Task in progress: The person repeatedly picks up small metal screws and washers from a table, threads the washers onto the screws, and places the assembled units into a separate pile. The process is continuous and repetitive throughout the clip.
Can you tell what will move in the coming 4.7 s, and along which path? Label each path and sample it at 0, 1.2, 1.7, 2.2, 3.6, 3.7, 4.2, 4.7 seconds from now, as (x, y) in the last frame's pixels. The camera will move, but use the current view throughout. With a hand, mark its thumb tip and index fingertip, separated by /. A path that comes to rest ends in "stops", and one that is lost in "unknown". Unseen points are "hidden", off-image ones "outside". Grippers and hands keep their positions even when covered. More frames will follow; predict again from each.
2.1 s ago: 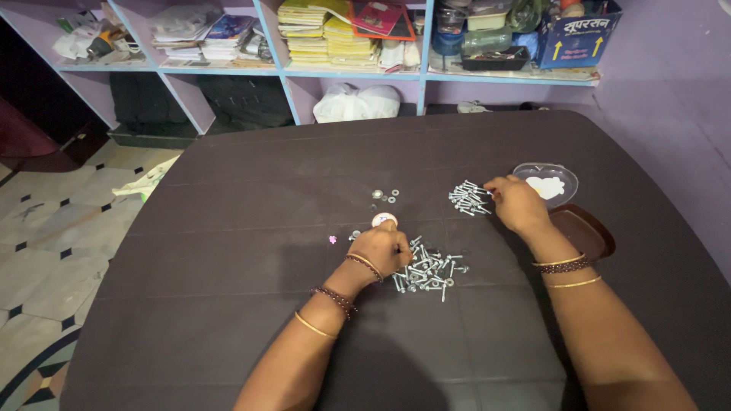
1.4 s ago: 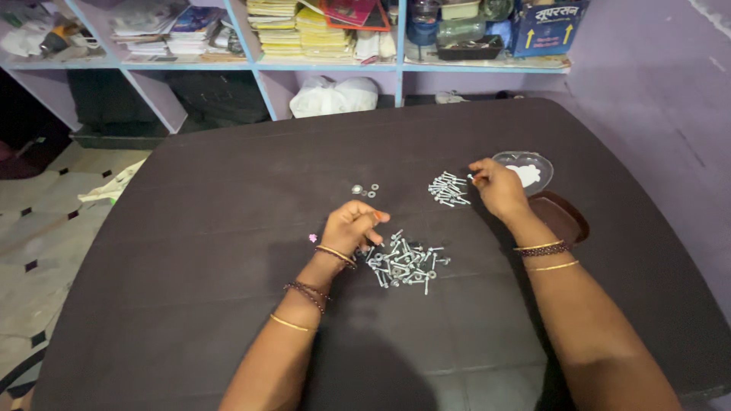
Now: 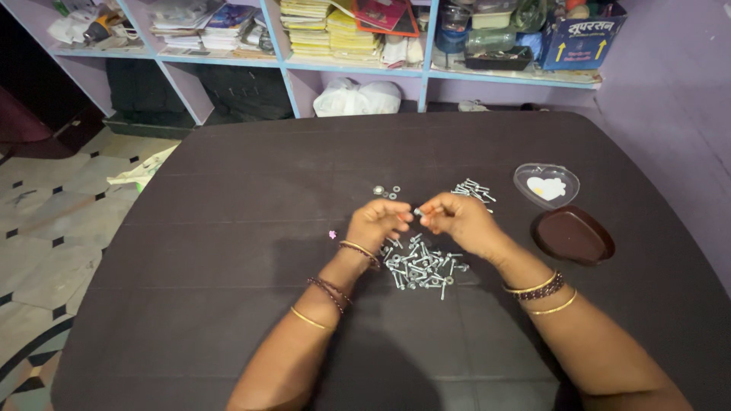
small silver screw: (418, 212) (492, 196) (488, 195) hidden hidden hidden hidden hidden
left hand: (399, 217)/(404, 209) (365, 226)/(376, 220) (358, 226)/(356, 226) (387, 231)/(382, 225) (365, 240)/(362, 233) (364, 237)/(359, 232) (371, 236)/(363, 232) (397, 220)/(396, 210)
right hand: (425, 220)/(422, 212) (497, 198)/(497, 194) (493, 200)/(493, 197) (414, 236)/(414, 226) (436, 213)/(430, 206) (434, 214)/(429, 208) (430, 218)/(425, 211) (416, 225)/(413, 220)

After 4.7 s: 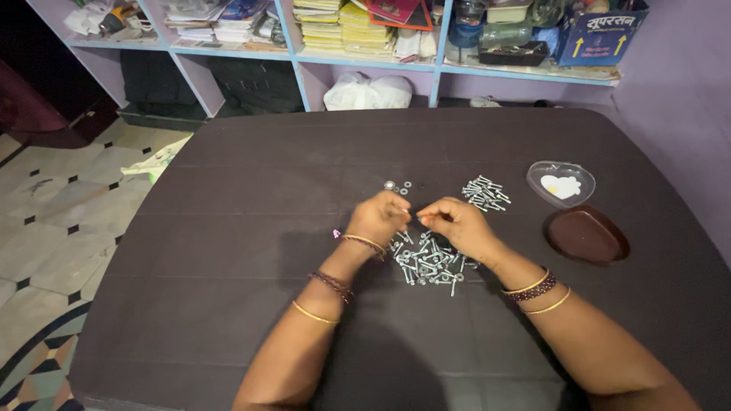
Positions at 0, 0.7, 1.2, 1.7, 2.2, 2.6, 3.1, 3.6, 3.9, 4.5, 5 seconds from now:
small metal washer: (409, 212) (421, 193) stops
small silver screw: (383, 230) (383, 230) (384, 230) (392, 214) (414, 217) (419, 217) (531, 168) (504, 185) (504, 185) hidden hidden
left hand: (405, 216)/(405, 206) (362, 223)/(361, 216) (379, 231)/(388, 223) (396, 218)/(395, 215) (407, 214)/(406, 206) (407, 216)/(408, 205) (378, 259)/(369, 242) (379, 245)/(373, 242) (376, 240)/(373, 239) (395, 213)/(398, 212) (406, 215)/(408, 217)
right hand: (425, 222)/(422, 217) (449, 208)/(440, 201) (432, 213)/(422, 199) (436, 214)/(429, 199) (418, 229)/(411, 206) (420, 227)/(420, 211) (532, 171)/(529, 159) (511, 190)/(506, 180) (516, 192)/(505, 179) (462, 199)/(458, 189) (418, 224)/(419, 213)

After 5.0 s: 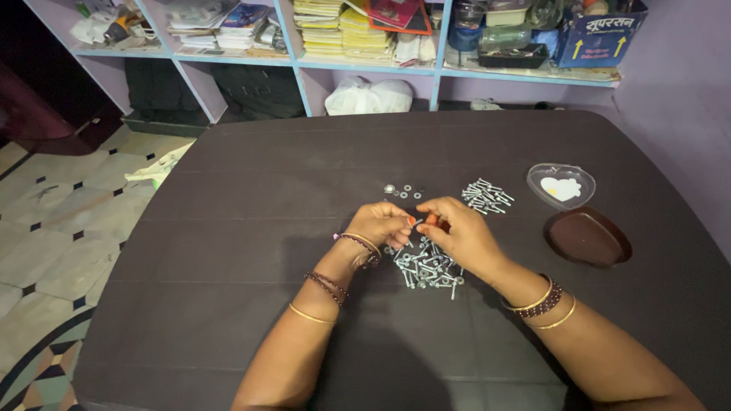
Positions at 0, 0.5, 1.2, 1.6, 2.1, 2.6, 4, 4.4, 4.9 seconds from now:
small silver screw: (417, 223) (418, 223) (487, 171) (513, 173) (503, 181) (501, 185) hidden hidden hidden
small silver screw: hidden hidden hidden hidden (395, 211) (392, 213) (421, 219) (419, 221) (423, 214)
left hand: (408, 219)/(410, 220) (410, 239)/(407, 229) (397, 258)/(385, 255) (399, 243)/(388, 241) (396, 209)/(392, 217) (380, 204)/(385, 205) (412, 218)/(417, 217) (414, 222)/(416, 216) (414, 218)/(416, 211)
right hand: (420, 227)/(421, 216) (426, 229)/(432, 223) (503, 173)/(501, 157) (524, 175)/(522, 163) (513, 177)/(510, 172) (515, 185)/(504, 178) (428, 223)/(425, 205) (426, 225)/(424, 210) (429, 221)/(427, 212)

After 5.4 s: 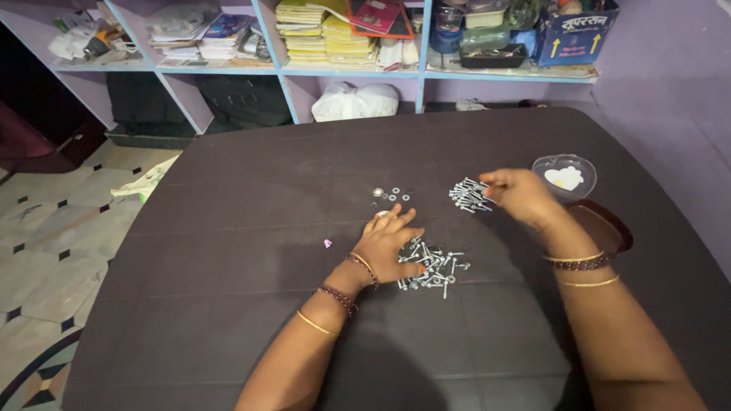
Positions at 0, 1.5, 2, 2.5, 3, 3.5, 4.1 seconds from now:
small silver screw: hidden (396, 224) (405, 219) (416, 214) (430, 199) (458, 177) (496, 173)
left hand: (421, 269)/(421, 231) (396, 216)/(400, 216) (396, 213)/(398, 211) (405, 216)/(406, 223) (407, 254)/(403, 235) (405, 261)/(402, 246) (404, 247)/(400, 242)
right hand: (489, 192)/(482, 179) (499, 191)/(497, 188) (420, 228)/(418, 217) (416, 224)/(409, 211) (432, 204)/(424, 191) (459, 183)/(454, 169) (498, 181)/(494, 167)

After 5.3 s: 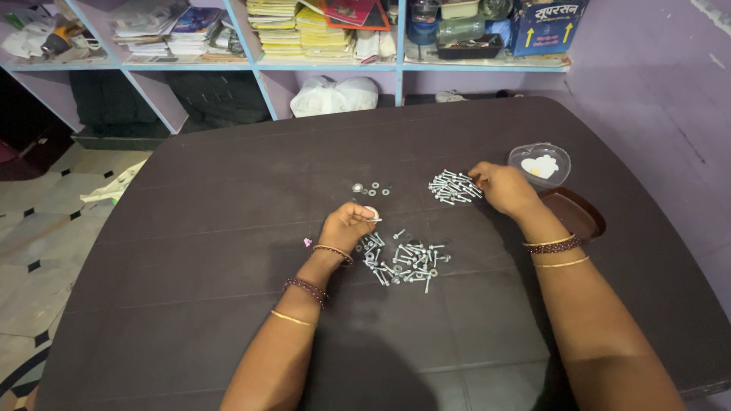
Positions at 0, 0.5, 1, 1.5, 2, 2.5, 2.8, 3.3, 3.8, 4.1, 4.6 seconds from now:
small silver screw: (373, 220) (382, 220) (393, 221) (391, 222) (392, 215) (395, 213) (394, 213) (393, 212) (437, 173) (479, 174) (477, 183)
left hand: (371, 225)/(371, 216) (385, 219)/(380, 214) (389, 223)/(387, 220) (384, 221)/(387, 216) (384, 222)/(386, 209) (384, 219)/(387, 209) (384, 220)/(386, 210) (386, 217)/(387, 209) (386, 224)/(386, 217) (387, 240)/(381, 228) (383, 252)/(384, 237)
right hand: (480, 182)/(473, 173) (439, 195)/(435, 187) (396, 224)/(393, 220) (398, 226)/(396, 228) (402, 219)/(400, 206) (402, 216)/(401, 203) (401, 217)/(401, 203) (401, 215)/(402, 201) (445, 182)/(441, 169) (490, 174)/(482, 166) (486, 183)/(476, 178)

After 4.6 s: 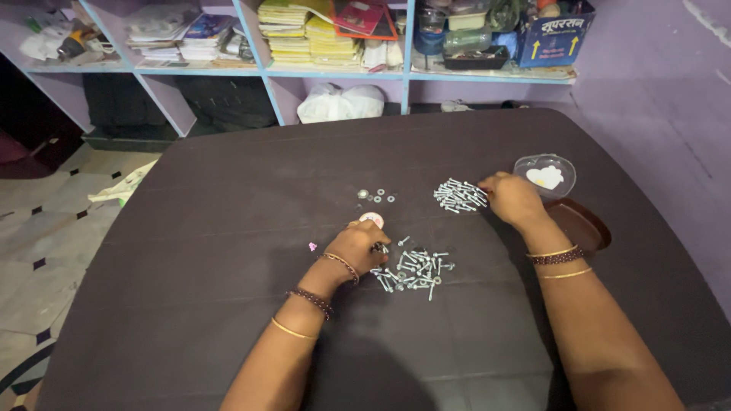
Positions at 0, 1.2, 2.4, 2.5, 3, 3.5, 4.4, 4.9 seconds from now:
small silver screw: (383, 248) hidden (470, 170) (480, 174) (479, 182) (478, 180) (477, 184) hidden
small silver screw: (403, 241) (403, 241) (403, 241) (403, 241) hidden hidden hidden (395, 228)
left hand: (386, 257)/(387, 242) (391, 223)/(388, 215) (387, 249)/(394, 240) (390, 250)/(393, 244) (398, 255)/(404, 242) (393, 251)/(396, 247) (393, 252)/(386, 248) (396, 232)/(388, 233)
right hand: (489, 190)/(480, 184) (402, 231)/(386, 213) (471, 178)/(475, 172) (484, 180)/(486, 176) (487, 184)/(485, 182) (485, 183)/(485, 180) (485, 186)/(481, 179) (482, 182)/(479, 173)

